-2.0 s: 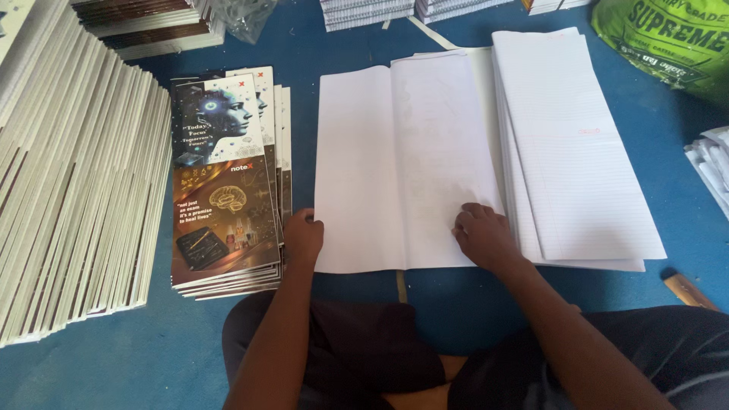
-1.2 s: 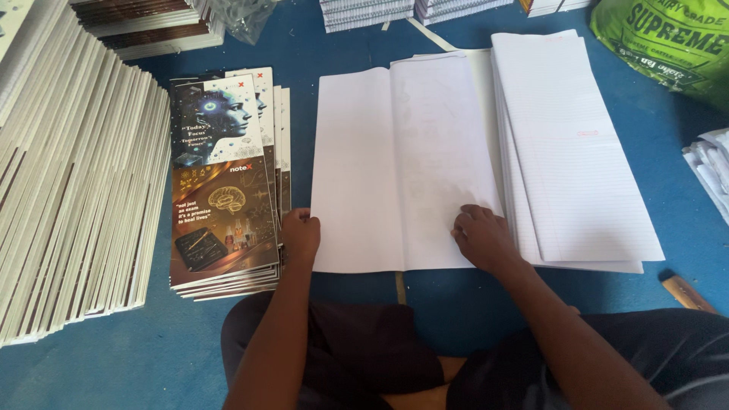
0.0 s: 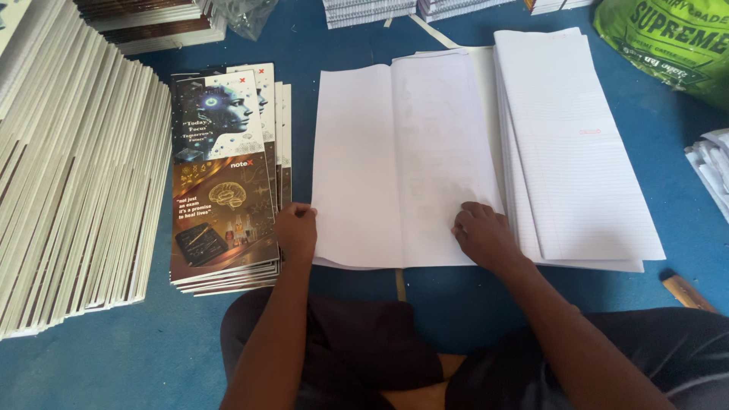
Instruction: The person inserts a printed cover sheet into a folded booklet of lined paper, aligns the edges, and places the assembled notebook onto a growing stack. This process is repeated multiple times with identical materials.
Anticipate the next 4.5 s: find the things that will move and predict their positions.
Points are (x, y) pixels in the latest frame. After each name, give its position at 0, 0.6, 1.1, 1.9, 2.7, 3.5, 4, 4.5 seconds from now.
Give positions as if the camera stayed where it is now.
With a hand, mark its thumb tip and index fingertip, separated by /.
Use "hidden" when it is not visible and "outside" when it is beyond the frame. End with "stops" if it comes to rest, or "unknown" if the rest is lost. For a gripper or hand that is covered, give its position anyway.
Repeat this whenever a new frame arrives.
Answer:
white index sheet: (400, 166) (398, 167) (400, 167) (397, 165) (398, 167) (396, 168) (436, 157) (435, 162)
folded lined paper booklet: (576, 146) (573, 150) (575, 150) (548, 152) (540, 158) (475, 160) (476, 174) (478, 170)
left hand: (313, 210)/(308, 209) (317, 201)/(314, 201) (317, 198)/(314, 198) (314, 200)/(311, 199) (317, 200)/(314, 198) (377, 170)/(374, 165) (466, 203)/(455, 196) (402, 165)/(394, 153)
right hand: (456, 229)/(460, 224) (520, 196)/(549, 177) (526, 197)/(549, 199) (545, 181)/(595, 169) (557, 175)/(565, 180) (499, 162)/(504, 154) (475, 170)/(475, 165) (472, 170)/(472, 163)

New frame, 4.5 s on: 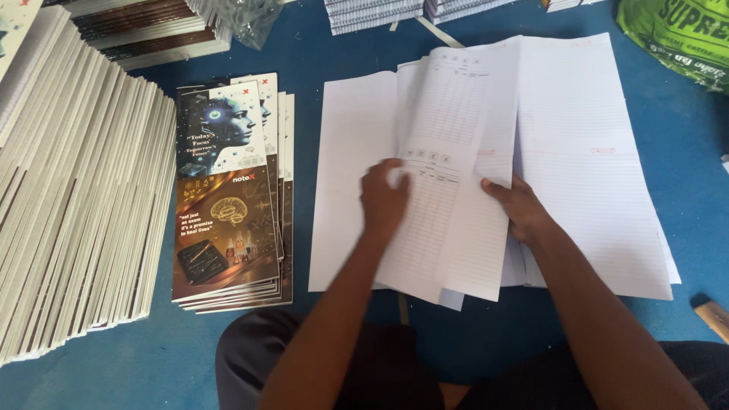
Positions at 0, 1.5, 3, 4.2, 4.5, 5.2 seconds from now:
white index sheet: (442, 173) (427, 179) (436, 158) (437, 157) (441, 154) (431, 189)
folded lined paper booklet: (487, 182) (472, 190) hidden hidden hidden hidden
left hand: (407, 177)/(399, 163) (442, 205)/(433, 199) (384, 161)/(379, 142) (387, 160)/(387, 150) (392, 155)/(399, 156) (396, 192)/(397, 197)
right hand: (481, 182)/(483, 173) (466, 195)/(470, 186) (468, 180)/(461, 165) (467, 177)/(460, 169) (468, 177)/(464, 166) (459, 200)/(462, 191)

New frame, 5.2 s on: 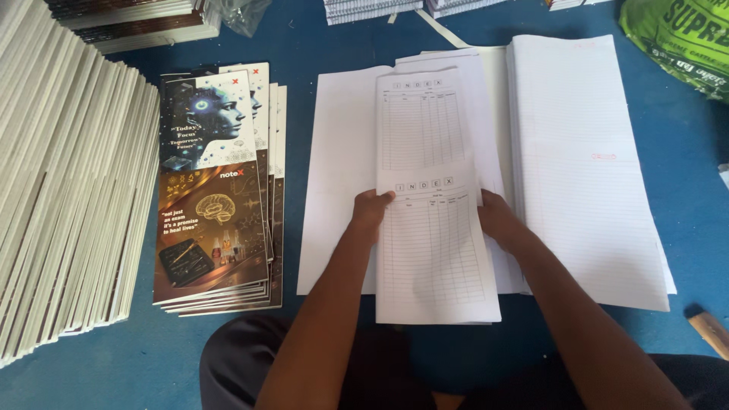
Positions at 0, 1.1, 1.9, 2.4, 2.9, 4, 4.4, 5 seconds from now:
left hand: (393, 193)/(394, 198) (391, 193)/(390, 196) (391, 189)/(392, 194) (396, 189)/(395, 194) (398, 192)/(399, 195) (404, 213)/(402, 202) (401, 207)/(400, 205) (277, 216)/(235, 197)
right hand: (458, 203)/(461, 194) (475, 183)/(478, 210) (463, 191)/(463, 209) (460, 204)/(464, 197) (458, 203)/(459, 213) (463, 195)/(466, 201) (466, 202)/(468, 194) (465, 207)/(468, 197)

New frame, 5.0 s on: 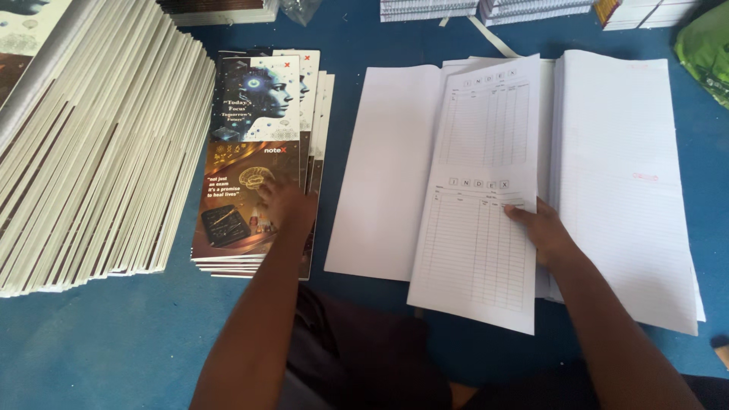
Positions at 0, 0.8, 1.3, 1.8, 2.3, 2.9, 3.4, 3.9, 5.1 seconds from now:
white index sheet: (482, 191) (477, 194) (490, 188) (521, 186) (553, 176) (509, 183) (516, 185) hidden hidden
printed notebook cover: (253, 154) (273, 139) (381, 145) (418, 158) (418, 166) (425, 160) (450, 170) (476, 178) (470, 164)
left hand: (314, 197)/(277, 174) (316, 172)/(307, 177) (402, 173)/(398, 181) (452, 197)/(443, 199) (450, 198)/(445, 205) (462, 201)/(454, 204) (490, 225)/(478, 226) (506, 220)/(484, 225) (412, 167)/(406, 145)
right hand: (506, 208)/(509, 200) (501, 210)/(504, 201) (516, 206)/(519, 200) (550, 202)/(556, 190) (586, 195)/(593, 180) (522, 198)/(522, 185) (504, 197)/(503, 188) stops

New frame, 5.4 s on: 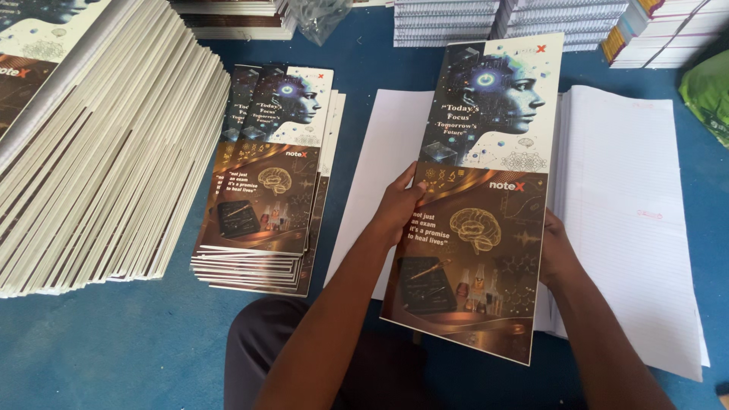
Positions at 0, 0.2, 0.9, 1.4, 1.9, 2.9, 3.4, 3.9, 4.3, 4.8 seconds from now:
printed notebook cover: (481, 184) (480, 183) (476, 188) (467, 204) (465, 211) (431, 188) (224, 86) outside outside outside
left hand: (423, 184)/(417, 163) (426, 185)/(420, 163) (428, 192)/(424, 171) (422, 208)/(421, 191) (420, 206)/(421, 192) (375, 200)/(381, 172) (164, 111)/(178, 78) outside outside outside
right hand: (516, 220)/(512, 209) (514, 225)/(510, 213) (513, 224)/(505, 217) (505, 227)/(495, 222) (509, 222)/(501, 232) (473, 217)/(463, 216) (284, 155)/(275, 138) (54, 112)/(55, 95) (26, 120)/(30, 108) (45, 125)/(60, 115)

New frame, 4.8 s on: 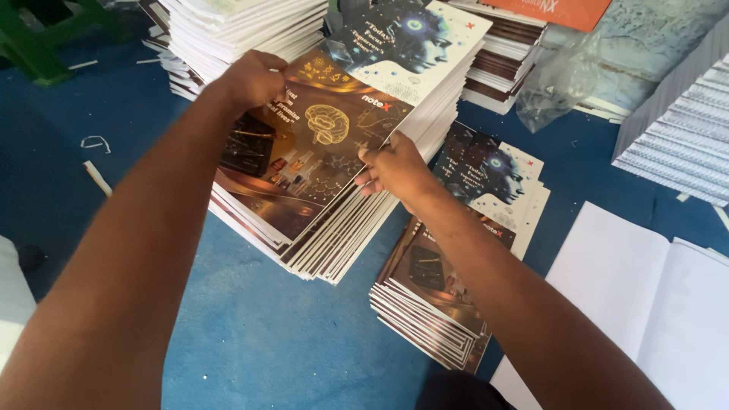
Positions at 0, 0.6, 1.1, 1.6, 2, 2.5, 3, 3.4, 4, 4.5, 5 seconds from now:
stack of printed covers: (459, 236) (459, 236) (459, 236) (459, 236) (459, 236) (459, 236) (459, 236) (459, 236) (468, 236) (483, 238) (494, 239)
left hand: (282, 95)/(289, 75) (285, 104)/(278, 104) (283, 106)/(285, 87) (342, 115)/(347, 91) (470, 185)/(476, 175) (555, 320)/(556, 304) (489, 286)/(488, 268) (416, 248)/(380, 240) (411, 264)/(391, 258) (419, 262)/(404, 239) (423, 256)/(411, 238)
right hand: (363, 151)/(367, 142) (362, 154)/(380, 155) (354, 145)/(377, 166) (435, 184)/(449, 169) (563, 264)/(568, 252) (665, 387)/(648, 378) (654, 403)/(650, 397) (603, 364)/(598, 354) (495, 314)/(495, 304) (483, 319)/(482, 327) (490, 318)/(486, 322)

